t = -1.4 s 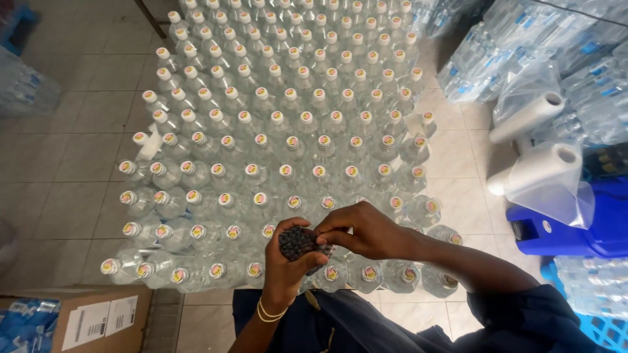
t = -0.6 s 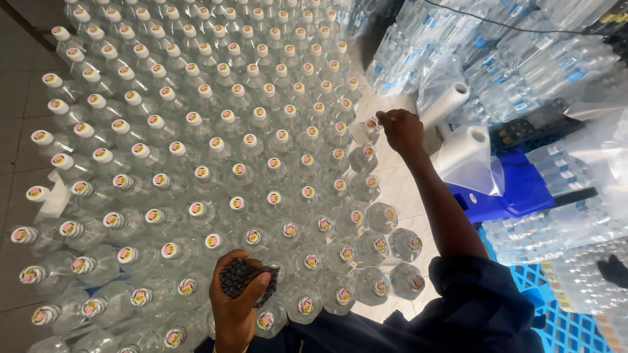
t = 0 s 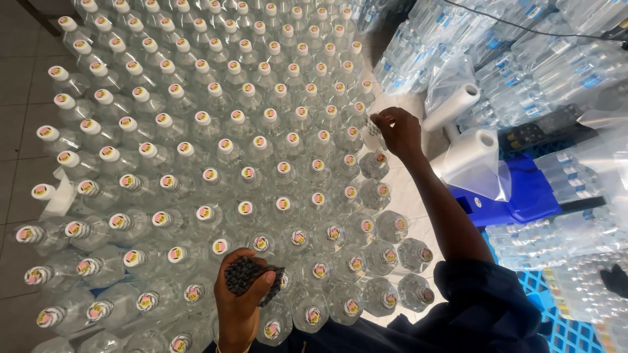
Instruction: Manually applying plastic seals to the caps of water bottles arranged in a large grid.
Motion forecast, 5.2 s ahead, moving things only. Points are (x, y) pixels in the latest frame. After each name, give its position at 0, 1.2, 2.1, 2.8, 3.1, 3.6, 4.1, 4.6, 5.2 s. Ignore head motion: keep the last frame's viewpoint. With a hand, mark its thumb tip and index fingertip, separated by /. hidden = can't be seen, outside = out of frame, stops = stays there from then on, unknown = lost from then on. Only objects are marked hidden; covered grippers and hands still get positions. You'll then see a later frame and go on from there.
stack of printed plastic seals: (249, 277) (237, 277) (241, 275) (245, 278) (246, 279) (269, 266) (256, 278) (250, 280) (247, 280)
clear printed plastic seal: (374, 126) (362, 128) (354, 130) (352, 130) (353, 131) (340, 140) (340, 140) hidden hidden
clear printed plastic seal: hidden hidden hidden hidden hidden (265, 265) (284, 207) (329, 129) (324, 135)
left hand: (270, 274)/(254, 255) (257, 271)/(243, 254) (259, 269)/(244, 251) (263, 273)/(249, 254) (266, 273)/(251, 255) (290, 270)/(272, 242) (278, 274)/(259, 255) (269, 273)/(253, 256) (266, 273)/(250, 256)
right hand: (372, 115)/(377, 121) (363, 117)/(375, 133) (345, 126)/(358, 132) (345, 138)/(347, 114) (349, 140)/(348, 120) (286, 255)/(288, 247) (297, 192)/(295, 191) (328, 119)/(338, 129) (319, 148)/(323, 119)

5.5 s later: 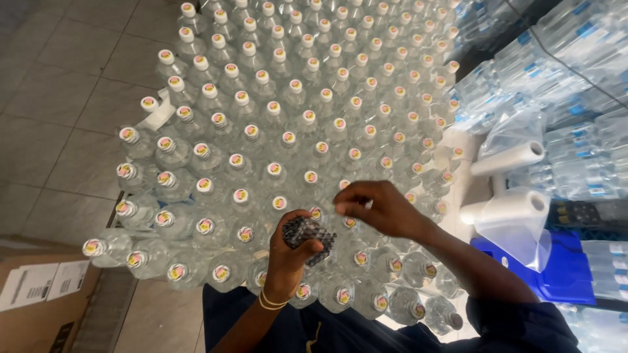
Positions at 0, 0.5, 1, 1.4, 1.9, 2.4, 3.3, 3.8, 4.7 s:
stack of printed plastic seals: (306, 236) (302, 241) (294, 243) (295, 243) (294, 242) (293, 242) (299, 237) (292, 242) (277, 243)
clear printed plastic seal: hidden (322, 224) (387, 121) (375, 129) (376, 131) (373, 130) (369, 131) hidden hidden
clear printed plastic seal: hidden hidden hidden hidden hidden hidden (312, 226) (364, 115) (343, 123)
left hand: (324, 242)/(310, 216) (325, 244)/(310, 222) (314, 243)/(301, 223) (315, 243)/(303, 223) (314, 241)/(301, 222) (313, 242)/(300, 223) (320, 244)/(304, 219) (314, 242)/(301, 222) (295, 241)/(281, 222)
right hand: (338, 209)/(336, 208) (334, 221)/(319, 212) (385, 113)/(391, 123) (364, 126)/(371, 127) (368, 131)/(374, 126) (364, 135)/(372, 126) (315, 230)/(308, 229) (362, 105)/(370, 118) (334, 127)/(342, 119)

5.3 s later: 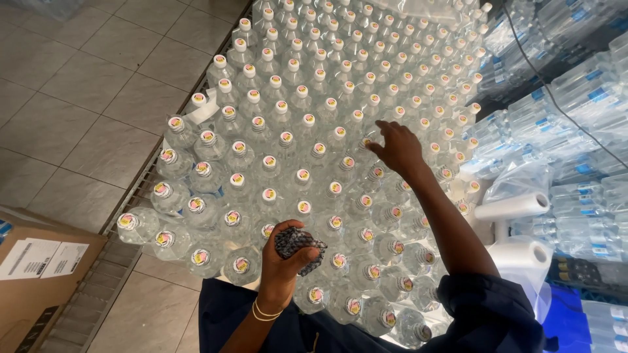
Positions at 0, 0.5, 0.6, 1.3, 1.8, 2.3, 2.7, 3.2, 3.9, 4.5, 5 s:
stack of printed plastic seals: (296, 246) (297, 242) (295, 244) (281, 245) (284, 246) (286, 240) (285, 243) (276, 245) (277, 245) (266, 237) (261, 238)
clear printed plastic seal: hidden (310, 234) (314, 232) (342, 132) stops
clear printed plastic seal: hidden hidden hidden hidden hidden (287, 232) (305, 188) (311, 114) (307, 118) stops
clear printed plastic seal: hidden hidden hidden hidden hidden hidden hidden hidden hidden (266, 227) (284, 162)
left hand: (316, 250)/(301, 226) (321, 248)/(304, 223) (318, 246)/(302, 224) (300, 244)/(287, 226) (303, 245)/(290, 226) (308, 245)/(292, 221) (306, 243)/(290, 225) (296, 242)/(281, 226) (296, 241)/(283, 226) (285, 235)/(268, 217) (279, 233)/(262, 218)
right hand: (367, 145)/(378, 122) (313, 235)/(313, 237) (316, 224)/(313, 225) (341, 121)/(362, 137) (331, 140)/(341, 131) (297, 235)/(300, 230) (308, 183)/(305, 186) (312, 102)/(329, 117) (298, 131)/(307, 104) (273, 226)/(272, 226) (282, 151)/(284, 158)

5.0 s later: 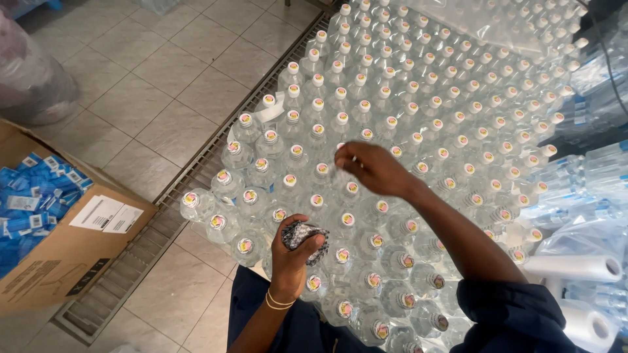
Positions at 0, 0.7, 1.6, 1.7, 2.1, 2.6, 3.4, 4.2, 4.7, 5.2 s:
stack of printed plastic seals: (303, 239) (303, 246) (293, 232) (290, 232) (294, 236) (293, 239) (292, 238) (293, 236) (275, 211) (269, 217)
clear printed plastic seal: (339, 171) (340, 115) stops
clear printed plastic seal: hidden hidden hidden hidden (307, 224) (339, 109) (318, 102) stops
left hand: (320, 239)/(307, 220) (320, 244)/(308, 228) (304, 230)/(291, 212) (302, 232)/(288, 210) (311, 236)/(293, 212) (309, 236)/(295, 219) (308, 234)/(295, 219) (309, 234)/(297, 218) (286, 211)/(271, 192) (285, 218)/(262, 197)
right hand: (339, 160)/(339, 167) (337, 110)/(350, 121) (313, 171)/(307, 163) (308, 219)/(305, 208) (310, 221)/(299, 221) (336, 103)/(341, 115) (317, 97)/(325, 107) (311, 107)/(322, 111) (287, 173)/(285, 172) (276, 194)/(274, 201)

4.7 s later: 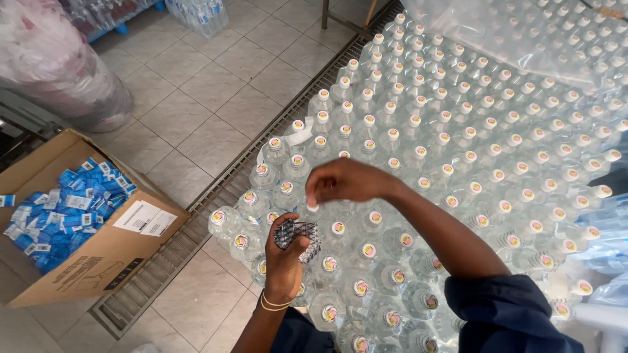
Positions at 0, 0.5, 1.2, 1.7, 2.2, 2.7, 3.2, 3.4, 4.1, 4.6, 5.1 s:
stack of printed plastic seals: (296, 237) (291, 242) (286, 236) (286, 238) (300, 252) (296, 253) (293, 251) (294, 250) (356, 328) outside outside
clear printed plastic seal: hidden (291, 227) (294, 210) (290, 218) (337, 109) (333, 112) (325, 118) (325, 118) hidden hidden hidden
clear printed plastic seal: hidden hidden hidden hidden hidden hidden hidden hidden (375, 331) outside outside
left hand: (307, 239)/(295, 217) (306, 246)/(286, 221) (302, 232)/(284, 217) (299, 234)/(280, 220) (312, 247)/(299, 234) (310, 249)/(296, 236) (306, 247)/(293, 233) (306, 247)/(293, 233) (382, 345)/(374, 311) outside outside
right hand: (311, 202)/(309, 200) (298, 222)/(296, 229) (301, 200)/(293, 203) (295, 214)/(288, 213) (337, 101)/(349, 117) (334, 103)/(346, 119) (317, 118)/(333, 124) (317, 122)/(332, 125) (381, 344)/(374, 329) outside outside

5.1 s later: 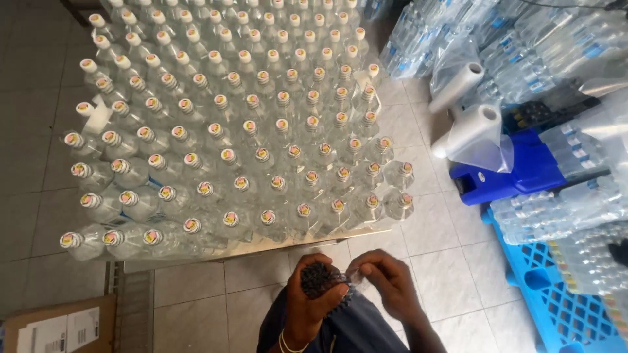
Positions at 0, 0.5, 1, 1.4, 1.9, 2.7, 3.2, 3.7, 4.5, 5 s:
stack of printed plastic seals: (322, 281) (447, 165) (461, 106) (448, 98) (431, 101) (422, 34) (412, 30) (405, 28) (409, 34) (413, 37)
clear printed plastic seal: (352, 277) (482, 150) (498, 81) (471, 65) (377, 39) (396, 7) (409, 14) (399, 14) (379, 10) (382, 17)
left hand: (346, 284)/(329, 264) (464, 163)/(446, 153) (472, 99)/(456, 97) (457, 90)/(442, 89) (434, 92)/(422, 96) (423, 21)/(411, 35) (415, 13)/(399, 28) (407, 11)/(393, 25) (408, 23)/(400, 34) (414, 26)/(404, 35)
right hand: (363, 266)/(354, 269) (495, 132)/(486, 143) (505, 74)/(500, 79) (472, 56)/(470, 63) (374, 32)/(374, 38) (396, 18)/(380, 15) (406, 9)/(402, 13) (401, 7)/(385, 7) (378, 4)/(375, 7) (385, 12)/(376, 15)

